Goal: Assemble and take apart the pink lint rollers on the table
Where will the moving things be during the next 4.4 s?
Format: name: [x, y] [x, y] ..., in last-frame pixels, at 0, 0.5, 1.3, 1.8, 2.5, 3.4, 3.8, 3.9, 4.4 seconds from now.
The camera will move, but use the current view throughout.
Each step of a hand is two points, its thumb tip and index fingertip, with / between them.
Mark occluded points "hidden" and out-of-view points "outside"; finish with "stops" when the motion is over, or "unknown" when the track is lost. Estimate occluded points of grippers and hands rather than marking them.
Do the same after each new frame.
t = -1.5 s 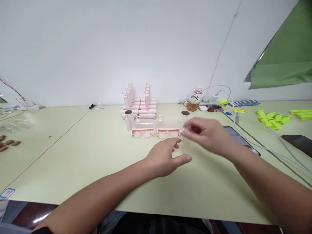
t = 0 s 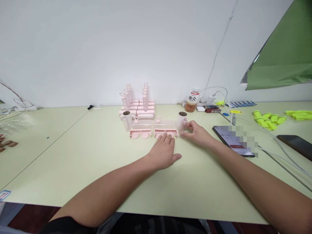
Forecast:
pink lint roller with heart-loop handle: [145, 110] [145, 110] [145, 110] [146, 107] [186, 91] [136, 118] [139, 120] [140, 120] [149, 126]
clear lint roller cover: [145, 116] [145, 116] [145, 116] [145, 116] [192, 102] [167, 143] [164, 141] [164, 140] [167, 139]
left hand: [181, 155]/[174, 139] [182, 155]/[175, 141] [165, 116]/[164, 114] [145, 95]/[145, 96] [154, 61]/[146, 75] [139, 117]/[140, 126] [141, 118]/[141, 126] [142, 119]/[140, 128] [152, 126]/[145, 138]
right hand: [181, 133]/[186, 129] [180, 134]/[183, 130] [180, 135]/[184, 131] [186, 133]/[188, 126] [196, 123]/[199, 111] [177, 149]/[172, 135] [169, 147]/[166, 139] [169, 145]/[166, 138] [168, 144]/[166, 132]

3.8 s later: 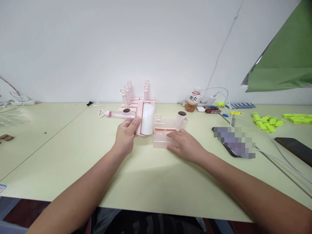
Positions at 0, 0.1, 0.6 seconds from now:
pink lint roller with heart-loop handle: [140, 117] [141, 118] [150, 123]
left hand: [142, 116]/[141, 123] [142, 116]/[141, 125] [153, 124]/[145, 136]
right hand: [169, 146]/[166, 138] [169, 144]/[166, 136] [168, 143]/[166, 131]

